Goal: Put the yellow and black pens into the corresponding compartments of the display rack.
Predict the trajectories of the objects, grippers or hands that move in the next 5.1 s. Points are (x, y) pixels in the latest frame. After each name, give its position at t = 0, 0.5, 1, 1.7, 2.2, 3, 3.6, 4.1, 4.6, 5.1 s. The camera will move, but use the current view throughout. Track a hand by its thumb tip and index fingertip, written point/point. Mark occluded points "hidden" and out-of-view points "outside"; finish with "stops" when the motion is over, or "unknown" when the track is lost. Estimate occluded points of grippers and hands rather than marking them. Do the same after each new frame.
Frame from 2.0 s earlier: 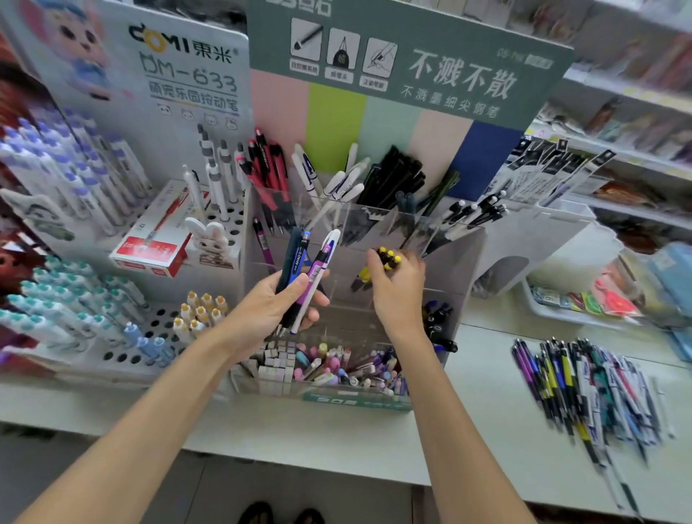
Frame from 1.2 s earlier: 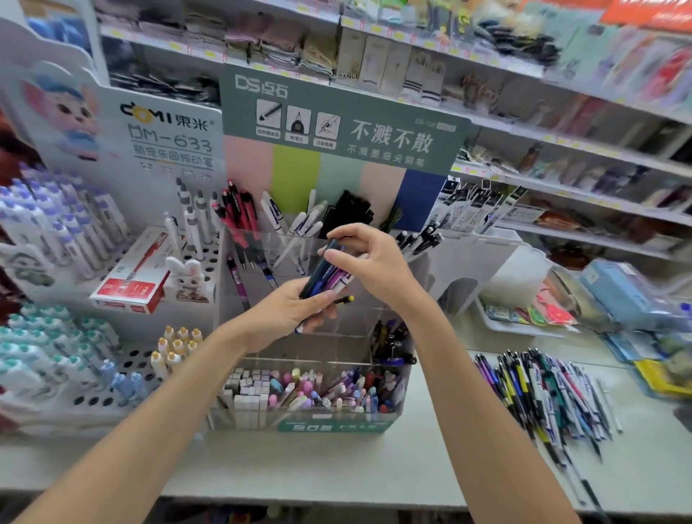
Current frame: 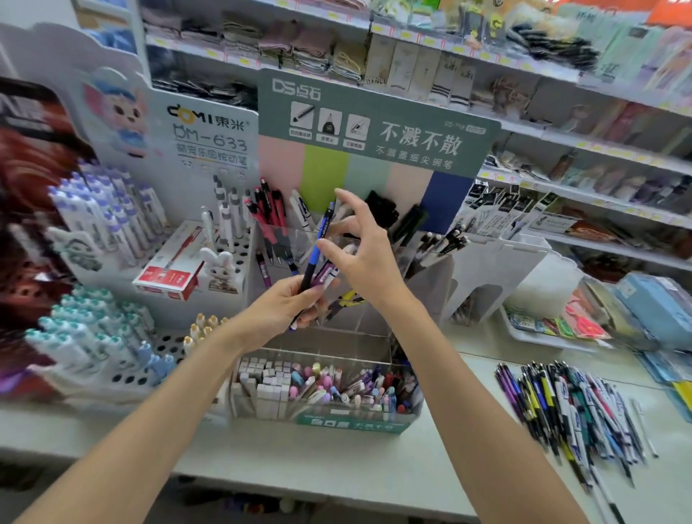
blue and black pen: (314, 257) (293, 288) (293, 288) (293, 288) (293, 288) hidden hidden hidden hidden hidden
white pen with blue clip: (328, 270) (245, 278) (350, 185) hidden hidden hidden hidden hidden hidden hidden
purple and black pen: (322, 277) (234, 282) (257, 251) (287, 252) (258, 273) hidden hidden hidden hidden hidden
bunch of yellow, purple and blue pens: hidden hidden hidden hidden hidden (549, 406) (528, 389) (526, 389) (523, 389) (516, 384)
left hand: (324, 289)/(329, 303) (243, 290)/(255, 284) (262, 262)/(276, 253) (272, 289)/(272, 272) (279, 309)/(276, 302) (546, 423)/(535, 411) (551, 395)/(496, 384) (538, 398)/(509, 396) (542, 397)/(511, 394) (526, 390)/(512, 384)
right hand: (319, 239)/(332, 196) (303, 279)/(307, 246) (374, 166)/(390, 152) (291, 232)/(302, 203) (346, 280)/(344, 258) (642, 454)/(642, 447) (600, 399)/(597, 387) (575, 399)/(570, 375) stops

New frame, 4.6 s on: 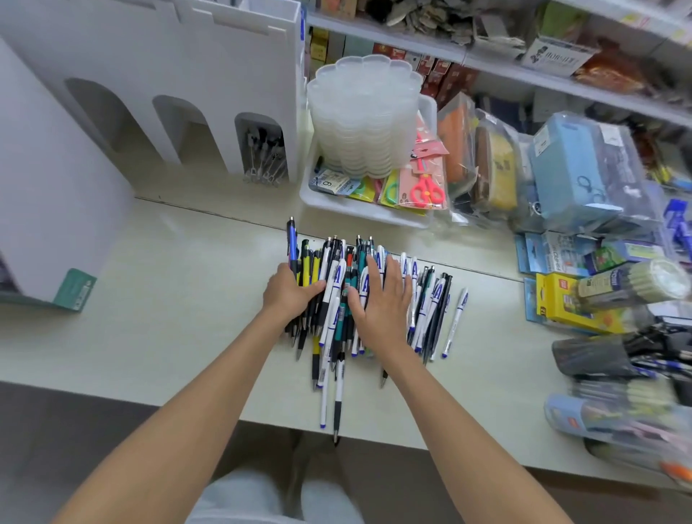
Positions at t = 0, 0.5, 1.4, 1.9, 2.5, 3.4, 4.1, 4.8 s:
bunch of yellow, purple and blue pens: (296, 270) (278, 263) (221, 215) (110, 163) outside outside outside outside
yellow and black pen: hidden hidden hidden (215, 263) (191, 266) stops
left hand: (323, 281)/(295, 275) (298, 271)/(288, 263) (256, 214)/(253, 210) (144, 200)/(148, 186) outside outside outside outside
right hand: (353, 288)/(371, 259) (352, 288)/(371, 258) (301, 193)/(302, 186) (179, 178)/(151, 177) outside outside outside outside

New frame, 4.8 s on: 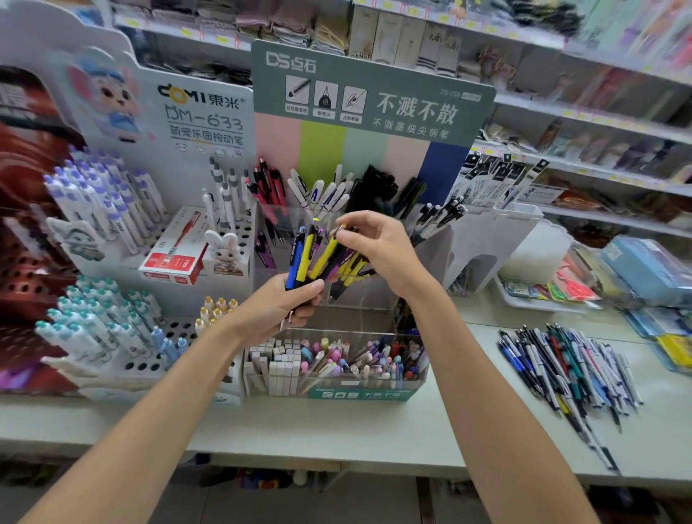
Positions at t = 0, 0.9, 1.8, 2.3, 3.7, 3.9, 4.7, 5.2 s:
bunch of yellow, purple and blue pens: (311, 259) (302, 256) (301, 270) (289, 247) (269, 252) (275, 243) (211, 241) (261, 239)
pair of yellow and black pens: (320, 255) (400, 215) (345, 261) (345, 261) hidden hidden hidden hidden
purple and black pens: hidden (320, 248) (326, 260) (376, 227) (310, 263) (304, 253) (263, 252) (267, 251)
black pen: hidden (316, 237) (319, 253) (329, 238) (288, 245) (295, 236) (227, 222) (279, 222)
left hand: (326, 287)/(322, 294) (307, 271)/(320, 279) (309, 278)/(318, 291) (299, 262)/(311, 268) (259, 276)/(278, 284) (272, 275)/(270, 289) (217, 260)/(236, 267) (263, 262)/(279, 271)
right hand: (341, 235)/(337, 227) (430, 190)/(422, 192) (358, 244)/(367, 223) (392, 191)/(395, 160) (282, 223)/(275, 237) (299, 203)/(287, 215) (272, 228)/(264, 238) (272, 219)/(288, 182)

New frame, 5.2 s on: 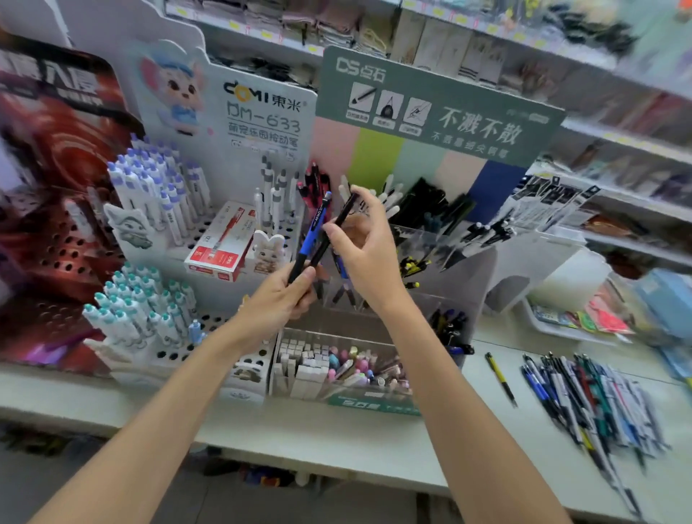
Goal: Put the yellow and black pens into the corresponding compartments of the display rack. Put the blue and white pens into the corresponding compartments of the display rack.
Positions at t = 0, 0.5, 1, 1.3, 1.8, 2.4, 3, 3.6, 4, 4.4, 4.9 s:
bunch of yellow, purple and blue pens: (311, 243) (351, 231) (367, 250) (360, 280) (360, 280) hidden hidden hidden hidden hidden hidden
black pen: (333, 229) (463, 184) hidden hidden hidden hidden hidden hidden hidden hidden hidden
yellow and black pen: (500, 378) (500, 378) (500, 378) (500, 378) (500, 378) (500, 378) (522, 378) hidden hidden hidden hidden
bunch of blue, white and black pens: hidden hidden hidden hidden hidden (547, 392) (547, 392) (554, 387) (553, 386) (540, 367) (599, 378)
left hand: (313, 267)/(326, 278) (358, 256)/(371, 271) (360, 285)/(368, 294) (312, 283)/(317, 292) (441, 342)/(439, 351) (543, 399)/(529, 391) (534, 389)/(510, 376) (570, 397)/(532, 384) (565, 395)/(539, 391) (549, 379)/(533, 372) (631, 391)/(611, 380)
right hand: (328, 226)/(347, 190) (463, 178)/(491, 149) (383, 229)/(400, 199) (371, 257)/(385, 234) (509, 336)/(503, 317) (654, 446)/(647, 423) (615, 396)/(611, 379) (597, 388)/(593, 371) (598, 388)/(592, 372) (609, 383)/(601, 368) (581, 339)/(571, 347)

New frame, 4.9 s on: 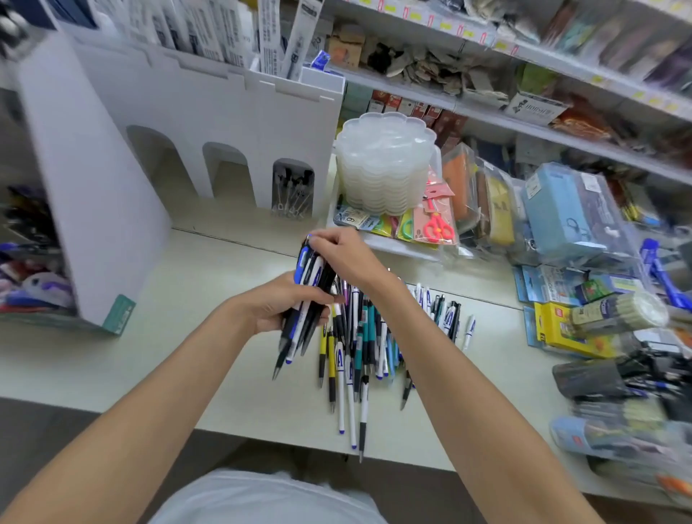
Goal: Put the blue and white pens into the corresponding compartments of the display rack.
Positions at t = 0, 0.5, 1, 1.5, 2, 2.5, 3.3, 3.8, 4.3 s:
bunch of blue, white and black pens: (305, 294) (269, 244) (95, 262) outside outside outside outside outside outside
few black pens: hidden (283, 233) (143, 237) outside outside outside outside stops
left hand: (339, 311)/(334, 296) (306, 267)/(299, 256) (137, 285)/(164, 255) outside outside outside outside outside outside
right hand: (310, 241)/(308, 253) (319, 254)/(284, 250) (138, 219)/(178, 147) outside outside outside outside outside outside

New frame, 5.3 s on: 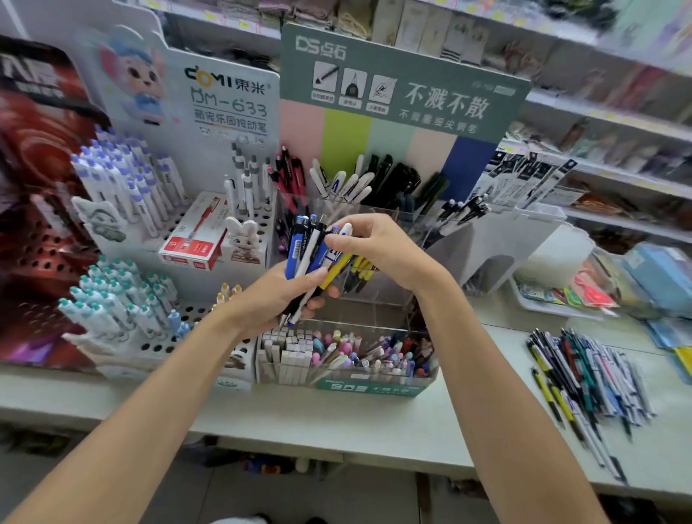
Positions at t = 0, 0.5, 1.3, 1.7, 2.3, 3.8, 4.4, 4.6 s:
yellow and black pen: (335, 270) (328, 257) (351, 276) (351, 284) (328, 269) (291, 244) (374, 234) (438, 217)
bunch of blue, white and black pens: (309, 259) (308, 254) (331, 266) (330, 266) (309, 260) (269, 247) (346, 239) (346, 240)
few blue and black pens: (320, 254) (401, 208) (401, 205) (373, 206) (397, 203) (321, 256) hidden hidden
left hand: (331, 269)/(342, 270) (328, 275)/(338, 274) (342, 284)/(341, 293) (340, 290)/(348, 289) (317, 278)/(327, 273) (285, 258)/(289, 248) (357, 253)/(369, 247) (359, 253)/(368, 249)
right hand: (326, 238)/(325, 242) (396, 152)/(390, 161) (421, 166)/(414, 174) (338, 220)/(337, 223) (410, 178)/(407, 182) (336, 239)/(336, 226) (396, 216)/(396, 198) (470, 210)/(474, 197)

